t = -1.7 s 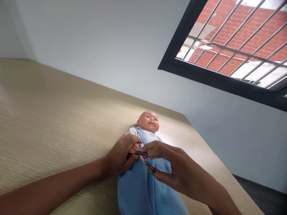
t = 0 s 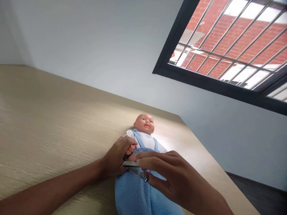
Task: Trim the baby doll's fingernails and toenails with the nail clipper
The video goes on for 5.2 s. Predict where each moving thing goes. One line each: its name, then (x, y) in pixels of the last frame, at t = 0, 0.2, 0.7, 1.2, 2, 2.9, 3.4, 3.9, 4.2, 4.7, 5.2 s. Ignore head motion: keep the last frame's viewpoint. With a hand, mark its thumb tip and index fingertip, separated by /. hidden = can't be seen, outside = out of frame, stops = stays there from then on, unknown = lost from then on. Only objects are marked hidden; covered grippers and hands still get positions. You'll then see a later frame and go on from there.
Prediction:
metal nail clipper: (134, 168) (166, 152) (195, 164) (191, 168) (189, 174) (202, 171) (194, 181) (191, 179) (192, 176) (197, 179) (197, 179)
baby doll in blue overalls: (142, 171) (146, 172) (157, 167) (154, 168) (150, 172) (152, 173) stops
left hand: (135, 156)/(136, 152) (139, 179)/(130, 164) (156, 150)/(142, 150) (180, 170)/(176, 172) (176, 167)/(175, 169) (177, 169)/(183, 170) (179, 169)/(181, 174) (180, 170)/(178, 176) (179, 169)/(178, 175) (181, 167)/(186, 171) (179, 166)/(185, 171)
right hand: (147, 170)/(140, 172) (177, 163)/(182, 141) (200, 171)/(199, 158) (192, 178)/(198, 161) (190, 181)/(195, 167) (201, 177)/(213, 166) (189, 188)/(208, 180) (191, 184)/(197, 172) (193, 182)/(194, 169) (191, 187)/(212, 180) (193, 186)/(208, 182)

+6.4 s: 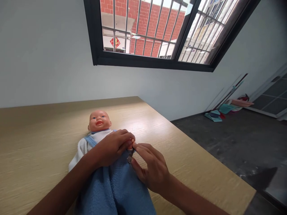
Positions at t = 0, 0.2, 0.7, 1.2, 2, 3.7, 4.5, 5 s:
metal nail clipper: (131, 155) (130, 155) (127, 157) (142, 151) (143, 149) (151, 136) (128, 204) (131, 200)
baby doll in blue overalls: (110, 169) (110, 170) (110, 171) (109, 170) (109, 170) (106, 169) (105, 148) (101, 151)
left hand: (132, 141)/(136, 145) (132, 140)/(135, 145) (131, 143)/(135, 145) (134, 148)/(135, 145) (134, 146)/(135, 144) outside (117, 202)/(116, 181) (114, 197)/(117, 178)
right hand: (134, 158)/(133, 149) (135, 157)/(129, 151) (132, 156)/(124, 147) (141, 156)/(147, 145) (142, 153)/(144, 144) (154, 136)/(152, 127) (135, 209)/(130, 189) (139, 209)/(136, 196)

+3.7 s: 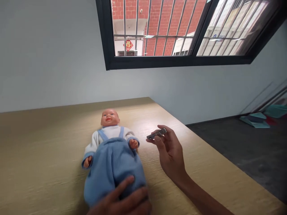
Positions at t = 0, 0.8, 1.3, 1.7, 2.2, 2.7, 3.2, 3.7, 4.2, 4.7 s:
metal nail clipper: (155, 135) (128, 189) (131, 187) (128, 190) (120, 193) (121, 196) (121, 199) (121, 200) stops
baby doll in blue overalls: (113, 160) (113, 143) (109, 144) stops
left hand: outside/(142, 213) (120, 188)/(121, 171) (117, 182)/(122, 168) (116, 183)/(121, 170) (118, 183)/(121, 170) (118, 184)/(121, 169) (118, 182)/(121, 169) (118, 184)/(121, 170) (118, 182)/(121, 170) (119, 179)/(121, 170)
right hand: (156, 134)/(157, 126) (135, 196)/(130, 176) (138, 197)/(133, 182) (138, 192)/(125, 187) (130, 199)/(111, 197) unknown

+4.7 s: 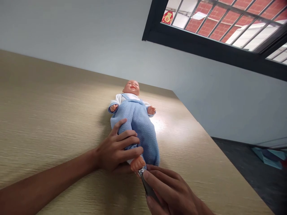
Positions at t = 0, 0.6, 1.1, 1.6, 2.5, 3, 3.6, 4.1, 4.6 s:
metal nail clipper: (147, 185) (145, 189) (144, 190) (142, 181) (138, 183) (137, 182) (185, 172) (166, 159) (172, 150)
baby doll in blue overalls: (133, 124) (133, 124) (133, 124) (133, 124) (133, 124) (133, 124) (133, 123) (136, 121) (138, 118)
left hand: (139, 161)/(141, 152) (139, 163)/(141, 152) (139, 165)/(141, 152) (139, 162)/(141, 152) (139, 164)/(141, 152) (139, 163)/(141, 152) (147, 182)/(145, 165) (149, 177)/(148, 172) (145, 175)/(153, 151)
right hand: (154, 187)/(143, 174) (146, 193)/(139, 177) (158, 191)/(148, 198) (152, 187)/(149, 198) (146, 190)/(143, 202) (142, 189)/(139, 198) (174, 170)/(199, 170) (163, 164)/(173, 155) (167, 156)/(176, 146)

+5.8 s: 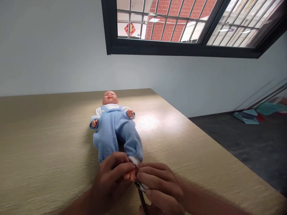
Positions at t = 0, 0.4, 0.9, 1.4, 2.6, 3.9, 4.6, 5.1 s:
metal nail clipper: (141, 192) (140, 193) (137, 193) (143, 188) (137, 192) (140, 186) (143, 158) (143, 166)
left hand: (130, 173)/(135, 169) (130, 174)/(135, 169) (129, 174)/(135, 169) (128, 176)/(136, 171) (131, 175)/(137, 171) (132, 175)/(135, 173) (135, 174)/(137, 176) (131, 173)/(135, 171)
right hand: (139, 209)/(147, 204) (140, 204)/(149, 205) (142, 196)/(135, 197) (143, 201)/(145, 183) (137, 189)/(134, 181) (146, 178)/(133, 181) (144, 160)/(140, 147) (147, 170)/(147, 152)

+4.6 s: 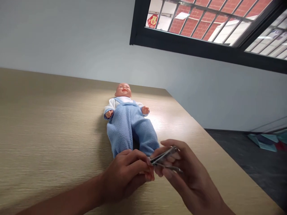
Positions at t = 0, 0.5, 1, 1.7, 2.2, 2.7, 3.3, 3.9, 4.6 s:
metal nail clipper: (165, 160) (164, 169) (152, 191) (147, 191) (143, 192) (141, 190) (158, 166) (146, 157) (130, 154)
baby doll in blue overalls: (129, 124) (130, 123) (129, 123) (129, 123) (129, 123) (129, 123) (129, 123) (125, 122) (119, 123)
left hand: (151, 174)/(151, 176) (145, 171)/(150, 170) (144, 170)/(149, 167) (145, 170)/(150, 168) (144, 170)/(149, 168) (145, 170)/(151, 166) (143, 169)/(152, 163) (142, 167)/(141, 166) (142, 169)/(134, 170)
right hand: (164, 163)/(162, 148) (166, 174)/(173, 156) (158, 199)/(150, 182) (143, 198)/(139, 193) (141, 198)/(134, 204) (140, 191)/(130, 199) (155, 174)/(159, 154) (141, 164)/(141, 160) (128, 159)/(133, 166)

